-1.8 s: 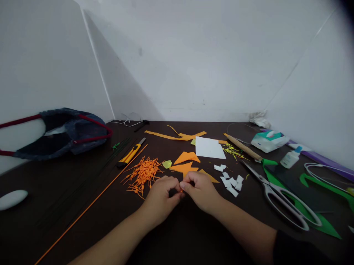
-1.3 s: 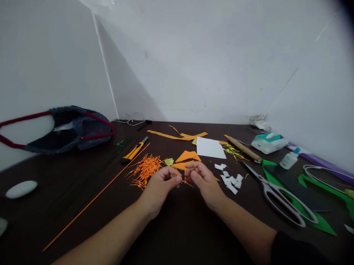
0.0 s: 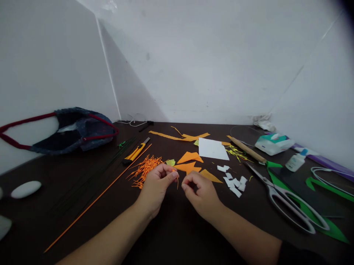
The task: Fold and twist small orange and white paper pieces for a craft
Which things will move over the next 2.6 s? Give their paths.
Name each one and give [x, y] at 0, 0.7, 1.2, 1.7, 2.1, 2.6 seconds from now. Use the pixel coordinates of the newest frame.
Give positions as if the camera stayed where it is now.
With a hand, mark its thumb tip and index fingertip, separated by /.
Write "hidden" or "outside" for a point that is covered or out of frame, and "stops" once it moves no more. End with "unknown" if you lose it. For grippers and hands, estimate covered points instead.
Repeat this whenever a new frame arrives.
thin twisted orange paper strand: [178, 180] [178, 181] [178, 175] [183, 182] [183, 179] [186, 179]
left hand: [178, 173]/[175, 173] [178, 174]/[176, 173] [181, 176]/[179, 174] [181, 182]/[182, 176] [183, 180]/[181, 176] [181, 183]/[181, 189]

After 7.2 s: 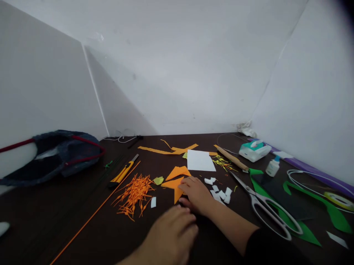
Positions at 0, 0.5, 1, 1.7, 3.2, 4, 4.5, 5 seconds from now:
bright orange paper triangle stack: [175, 185] [167, 187] [168, 188] [169, 190] [168, 187] [164, 190] stops
left hand: [187, 229]/[195, 224] [166, 188]/[171, 193] [168, 190]/[168, 195] [170, 192]/[171, 199] [168, 195]/[165, 198] [172, 216]/[176, 212] [179, 229]/[184, 231] [175, 212]/[180, 215]
right hand: [181, 200]/[179, 191] [179, 190]/[174, 188] [181, 192]/[172, 191] [176, 201]/[172, 194] [184, 188]/[181, 185] [190, 223]/[189, 218] [210, 181]/[209, 181] [209, 176]/[208, 179]

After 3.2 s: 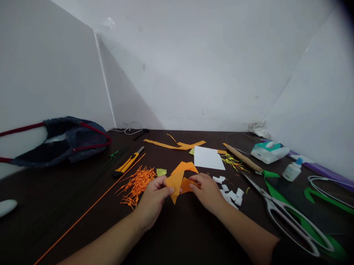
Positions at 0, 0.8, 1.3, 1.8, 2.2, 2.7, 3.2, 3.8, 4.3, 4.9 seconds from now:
thin orange paper triangle: hidden [189, 223] [186, 216] stops
small white paper piece: hidden hidden hidden hidden [212, 172] [215, 177] [211, 175] [207, 179] [207, 179] [176, 185]
small white paper piece: hidden hidden [217, 179] [215, 176] [208, 185] stops
left hand: [175, 189]/[172, 191] [178, 212]/[182, 208] [185, 227]/[192, 229] [183, 207]/[188, 212] [182, 204]/[186, 206] [181, 204]/[186, 206] [180, 204]/[186, 206] [181, 204]/[185, 206] [180, 205]/[185, 207] [178, 191]/[182, 186]
right hand: [192, 184]/[189, 180] [197, 222]/[196, 216] [220, 179]/[219, 179] [219, 174]/[217, 177] [217, 172]/[217, 176] [217, 174]/[214, 175] [215, 176]/[213, 175] [212, 182]/[211, 181] [210, 178]/[210, 180] [178, 186]/[177, 190]

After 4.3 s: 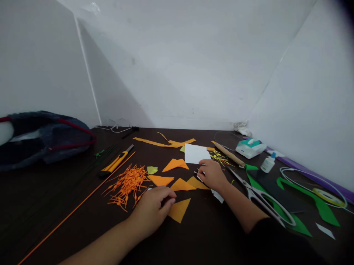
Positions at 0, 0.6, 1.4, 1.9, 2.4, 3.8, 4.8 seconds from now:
thin orange paper triangle: [179, 210] [179, 210] [179, 210] [179, 210] [179, 210] [179, 210] [172, 194]
small white paper piece: [197, 174] [168, 181] [168, 186] [166, 192] [169, 186] hidden hidden
left hand: [172, 199]/[176, 200] [169, 186]/[173, 181] [169, 181]/[170, 191] [170, 185]/[167, 192] [168, 184]/[167, 198] [171, 197]/[179, 193] [169, 201]/[169, 204]
right hand: [200, 173]/[199, 174] [170, 181]/[168, 185] [174, 187]/[171, 188] [172, 192]/[168, 191] [173, 190]/[165, 185] [190, 166]/[196, 178] [190, 173]/[189, 181]

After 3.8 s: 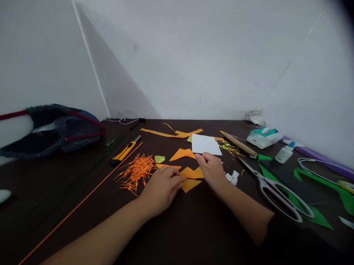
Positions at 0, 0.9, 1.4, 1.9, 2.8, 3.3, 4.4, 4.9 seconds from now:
thin orange paper triangle: [189, 185] [182, 182] [175, 177] [164, 168] [172, 167] [172, 168] [171, 176] [174, 176]
left hand: [178, 184]/[186, 181] [177, 188]/[176, 190] [176, 181]/[179, 170] [168, 167]/[165, 174] [175, 172]/[177, 175] [178, 175]/[178, 172] [177, 175]/[178, 174] [178, 176]/[182, 173]
right hand: [197, 155]/[204, 167] [198, 161]/[197, 170] unknown

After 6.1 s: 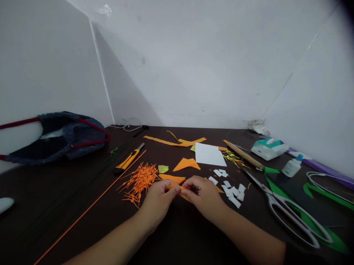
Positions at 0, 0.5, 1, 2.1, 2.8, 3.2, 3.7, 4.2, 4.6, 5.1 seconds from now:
left hand: [181, 186]/[181, 194] [182, 186]/[184, 192] [185, 193]/[185, 192] [186, 191]/[185, 192] [183, 189]/[185, 202] [181, 191]/[183, 199] [181, 192]/[184, 197] [181, 195]/[181, 198] [181, 194]/[181, 197] [182, 192]/[180, 203]
right hand: [185, 190]/[185, 191] [186, 187]/[177, 184] [189, 190]/[186, 191] [189, 189]/[185, 189] [189, 194]/[180, 198] [185, 192]/[183, 193] [185, 191]/[183, 191] [184, 191]/[182, 192] stops

